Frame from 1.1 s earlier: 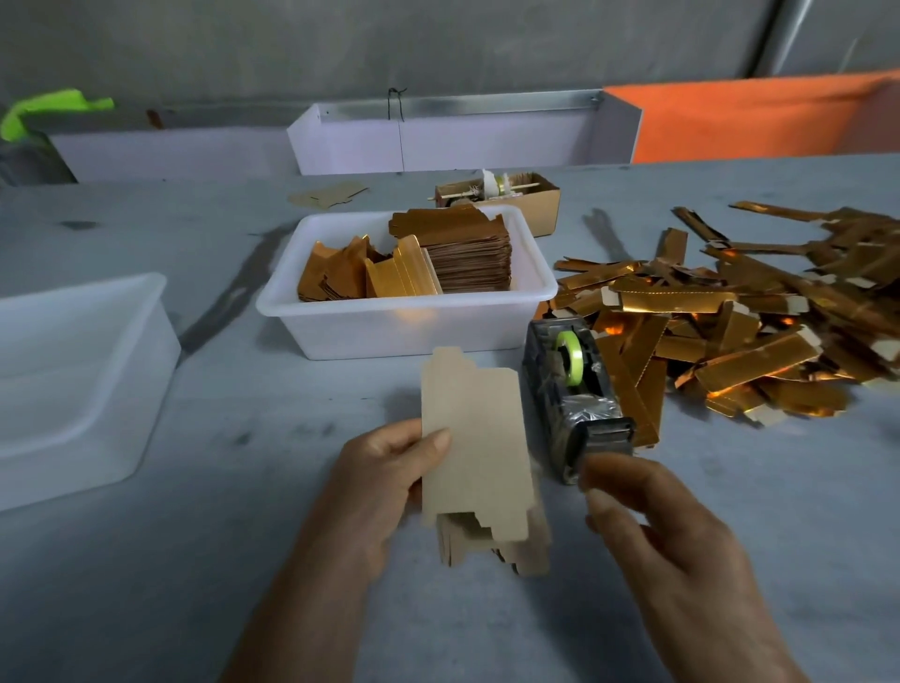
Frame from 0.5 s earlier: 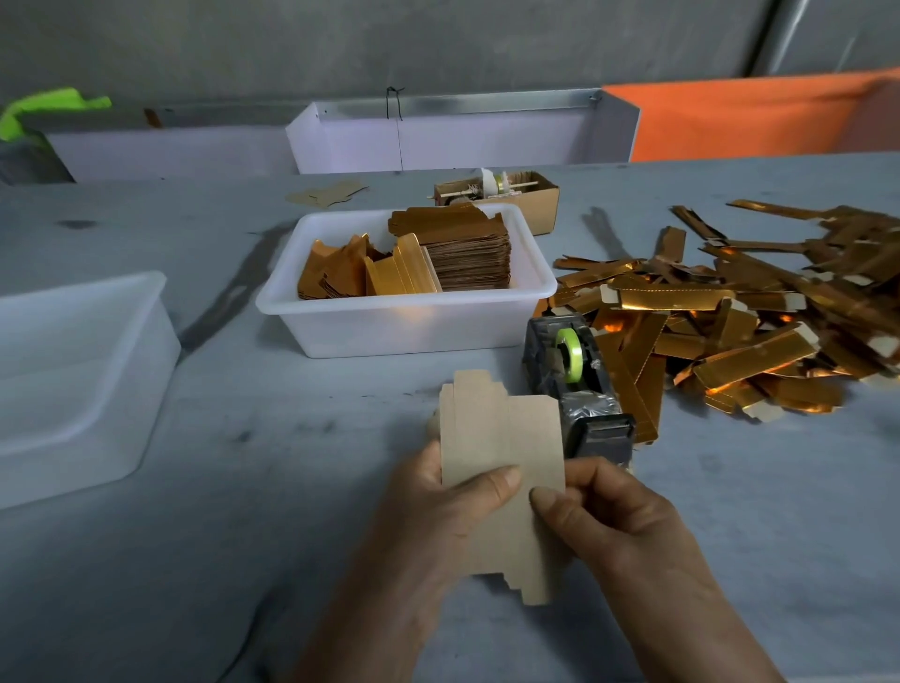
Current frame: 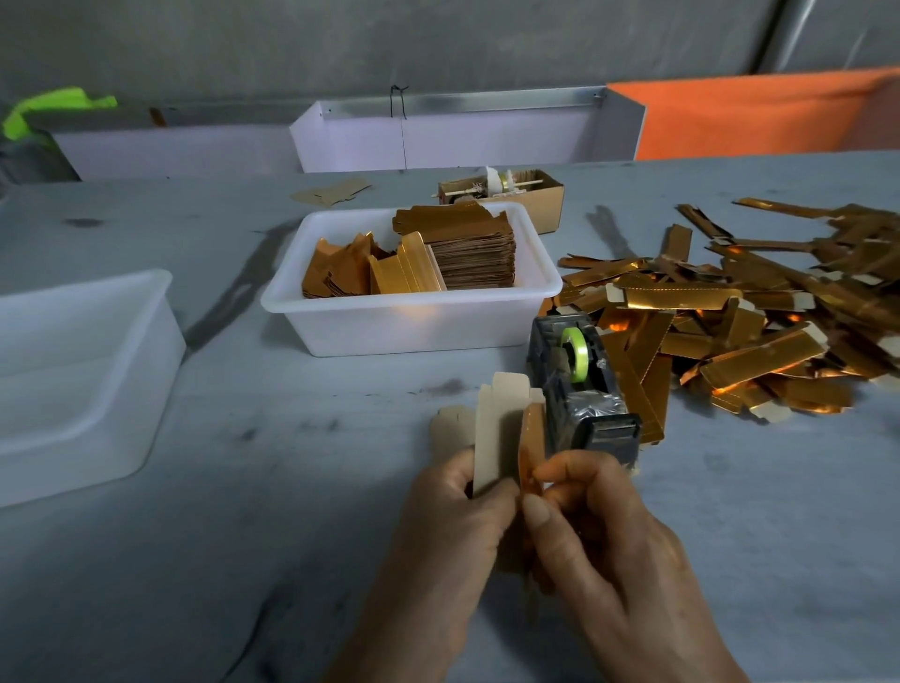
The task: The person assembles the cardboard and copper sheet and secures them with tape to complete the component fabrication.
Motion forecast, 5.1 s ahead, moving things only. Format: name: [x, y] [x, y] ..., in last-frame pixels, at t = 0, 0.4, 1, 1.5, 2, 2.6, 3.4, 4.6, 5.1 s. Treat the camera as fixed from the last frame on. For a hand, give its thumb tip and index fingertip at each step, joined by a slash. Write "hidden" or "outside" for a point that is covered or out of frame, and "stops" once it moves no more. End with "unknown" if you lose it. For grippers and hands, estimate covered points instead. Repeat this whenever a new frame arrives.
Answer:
copper-foil cardboard box blank: [517, 479] [544, 517] [569, 524] [581, 521] [596, 535] [578, 507] [604, 502] [575, 497] [571, 512]
left hand: [529, 477]/[540, 479] [554, 505]/[566, 489] [543, 490]/[549, 503] [554, 561]/[556, 556] [601, 542]/[583, 552] [554, 514]/[568, 514] [577, 482]/[597, 480] [571, 470]/[577, 483] [587, 488]/[594, 479]
right hand: [531, 517]/[530, 477] [565, 508]/[556, 474] [551, 492]/[538, 483] [544, 506]/[535, 488] [596, 442]/[573, 489] [595, 397]/[592, 412] [612, 423]/[614, 446] [584, 479]/[564, 476] [585, 479]/[603, 428]

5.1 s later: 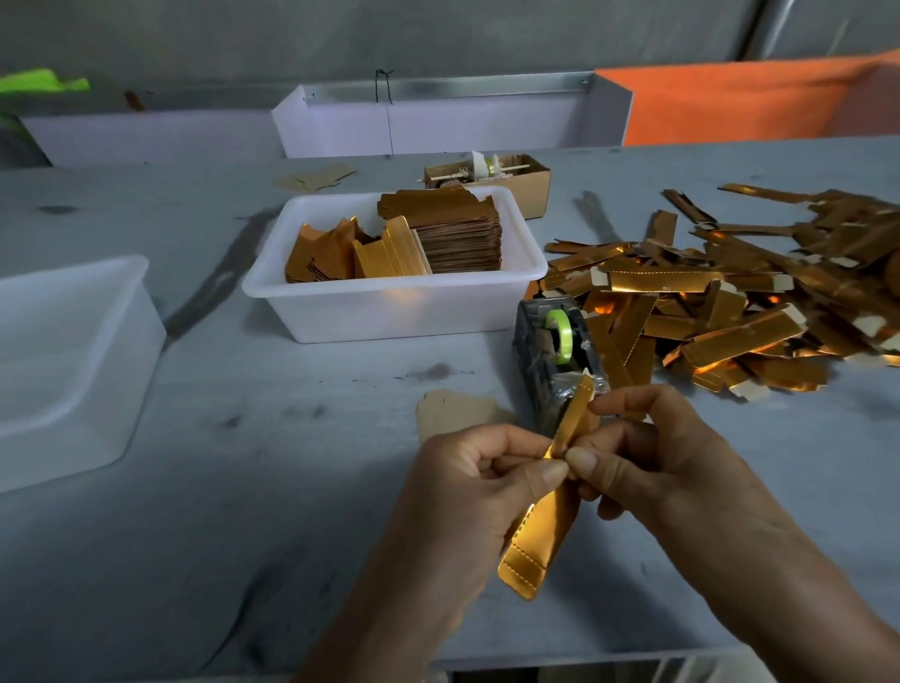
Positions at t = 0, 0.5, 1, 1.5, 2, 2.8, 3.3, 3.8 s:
copper-foil cardboard box blank: [554, 487] [571, 498] [575, 479] [556, 450] [571, 477] [720, 367] stops
left hand: [570, 464]/[576, 454] [568, 466]/[589, 482] [569, 477]/[587, 487] [546, 452]/[561, 473] [546, 448]/[563, 430] [455, 440]/[425, 362] [443, 441]/[416, 406] [464, 431]/[415, 396]
right hand: [567, 455]/[585, 405] [565, 469]/[600, 439] [567, 488]/[593, 453] [550, 484]/[615, 454] [581, 452]/[552, 430] [501, 525]/[503, 466] [475, 544]/[489, 474] [455, 481]/[465, 404]

